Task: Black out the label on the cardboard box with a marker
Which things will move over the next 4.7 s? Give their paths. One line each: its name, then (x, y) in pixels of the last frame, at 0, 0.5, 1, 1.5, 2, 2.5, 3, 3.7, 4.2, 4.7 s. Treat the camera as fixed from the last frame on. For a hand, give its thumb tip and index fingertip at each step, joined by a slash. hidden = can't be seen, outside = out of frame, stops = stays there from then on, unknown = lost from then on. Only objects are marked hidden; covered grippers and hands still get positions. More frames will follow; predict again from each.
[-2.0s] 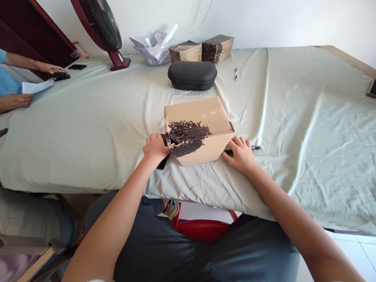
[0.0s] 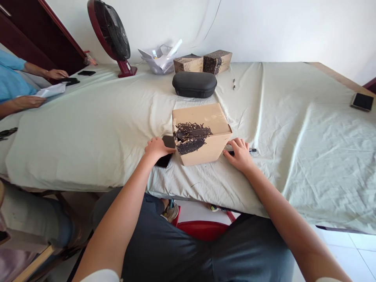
cardboard box with black scribbles: (201, 134) (201, 134) (198, 135) (200, 130) (197, 131) (195, 131) (193, 131) (209, 130) (201, 141) (198, 125)
black smartphone: (166, 152) (147, 137) (159, 142) (171, 148) (158, 141) (158, 148) (159, 160) stops
left hand: (176, 150)/(162, 142) (158, 136)/(141, 127) (176, 143)/(156, 130) (186, 154)/(162, 139) (172, 142)/(151, 130) (167, 145)/(158, 143) (169, 157)/(159, 106) (183, 156)/(158, 107) (148, 116)/(178, 130) (159, 134)/(167, 114)
right hand: (224, 150)/(224, 146) (225, 150)/(225, 145) (207, 159)/(209, 124) (203, 158)/(218, 124) (202, 160)/(216, 125) unknown

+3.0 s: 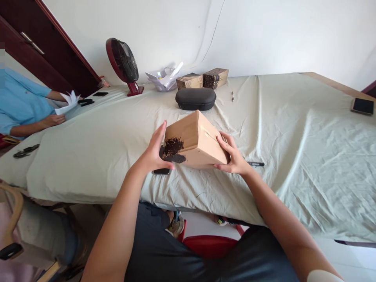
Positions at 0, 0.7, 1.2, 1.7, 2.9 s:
cardboard box with black scribbles: (196, 142) (209, 141) (202, 151) (198, 137) (211, 162)
left hand: (174, 167)/(164, 121) (187, 165)/(164, 122) (156, 130)/(182, 142) (165, 146)/(172, 127) (191, 164)/(183, 139)
right hand: (212, 169)/(214, 136) (232, 169)/(260, 120) (220, 178)/(251, 137) (236, 157)/(240, 126) (254, 184)/(246, 125)

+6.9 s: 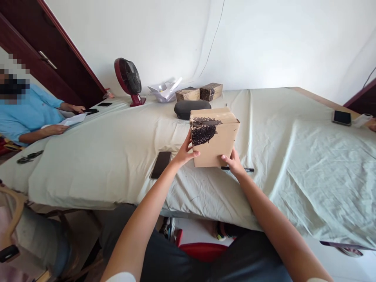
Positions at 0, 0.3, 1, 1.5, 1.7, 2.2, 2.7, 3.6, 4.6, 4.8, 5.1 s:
cardboard box with black scribbles: (213, 137) (223, 133) (213, 129) (210, 150) (208, 153) (209, 143) (208, 145) (206, 148) (205, 147) (207, 146) (213, 141)
left hand: (200, 153)/(194, 129) (206, 148)/(199, 124) (206, 156)/(186, 133) (191, 166)/(193, 140) (192, 168)/(194, 142) (194, 164)/(188, 148) unknown
right hand: (221, 155)/(220, 142) (225, 154)/(225, 140) (216, 159)/(229, 136) (230, 170)/(235, 133) (232, 172)/(232, 136) (228, 159)/(228, 137) unknown

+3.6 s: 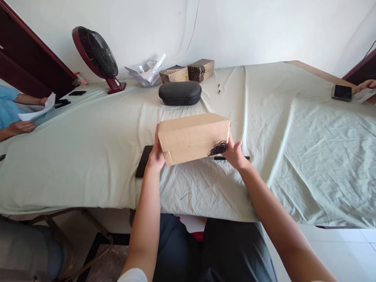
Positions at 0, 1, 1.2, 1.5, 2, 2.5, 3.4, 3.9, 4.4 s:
cardboard box with black scribbles: (194, 139) (194, 137) (196, 135) (202, 129) (181, 127) (206, 148) (195, 147) (192, 148) (192, 149)
left hand: (157, 140)/(166, 127) (158, 140)/(171, 131) (157, 139)/(172, 128) (169, 147)/(161, 120) (176, 173)/(143, 121) (196, 180)/(207, 169) (182, 150)/(163, 115) (172, 149)/(167, 120) (175, 151)/(167, 119)
right hand: (238, 139)/(213, 126) (218, 144)/(213, 130) (219, 142)/(214, 131) (221, 148)/(214, 132) (214, 155)/(234, 114) (226, 135)/(213, 139) (219, 164)/(209, 129) (217, 149)/(213, 152) (221, 149)/(224, 132)

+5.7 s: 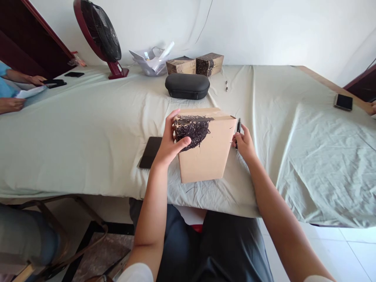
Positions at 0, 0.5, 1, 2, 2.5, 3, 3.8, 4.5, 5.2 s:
cardboard box with black scribbles: (204, 145) (202, 143) (201, 145) (193, 136) (188, 130) (195, 128) (194, 130) (185, 130) (187, 127)
black marker: (238, 133) (270, 115) (228, 119) (227, 145) (241, 124) (261, 116) (244, 94) (226, 128) (252, 125)
left hand: (189, 140)/(180, 111) (184, 132)/(176, 110) (188, 137)/(172, 110) unknown
right hand: (233, 133)/(237, 125) (265, 101)/(253, 108) (206, 109)/(204, 114) (200, 128)/(206, 134) (217, 121)/(220, 127) (212, 121)/(223, 128) (217, 103)/(230, 111) (205, 122)/(206, 126) (242, 118)/(245, 116)

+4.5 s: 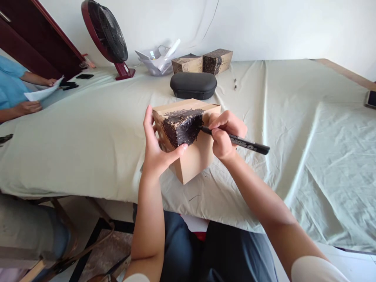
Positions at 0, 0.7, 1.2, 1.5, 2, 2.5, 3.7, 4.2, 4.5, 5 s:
cardboard box with black scribbles: (188, 138) (190, 133) (191, 127) stops
black marker: (235, 139) (265, 130) (245, 132) (242, 131) (236, 139) (238, 145) (236, 136) (235, 141) (235, 143) (238, 145)
black marker cap: (230, 148) (230, 148) (230, 148) (230, 148) (230, 148) (230, 148) (229, 134) hidden hidden hidden
left hand: (189, 149)/(151, 106) (187, 152)/(153, 111) (186, 156)/(155, 111) (185, 156)/(155, 110) (184, 157)/(156, 111) (180, 160)/(156, 119) (175, 157)/(159, 118) unknown
right hand: (210, 129)/(211, 133) (252, 122)/(256, 120) (235, 126)/(234, 127) (234, 130)/(232, 124) (231, 138)/(238, 134) (235, 146)/(234, 141) (230, 139)/(231, 140) (228, 141)/(235, 146) (225, 143)/(233, 148) (226, 146)/(228, 148)

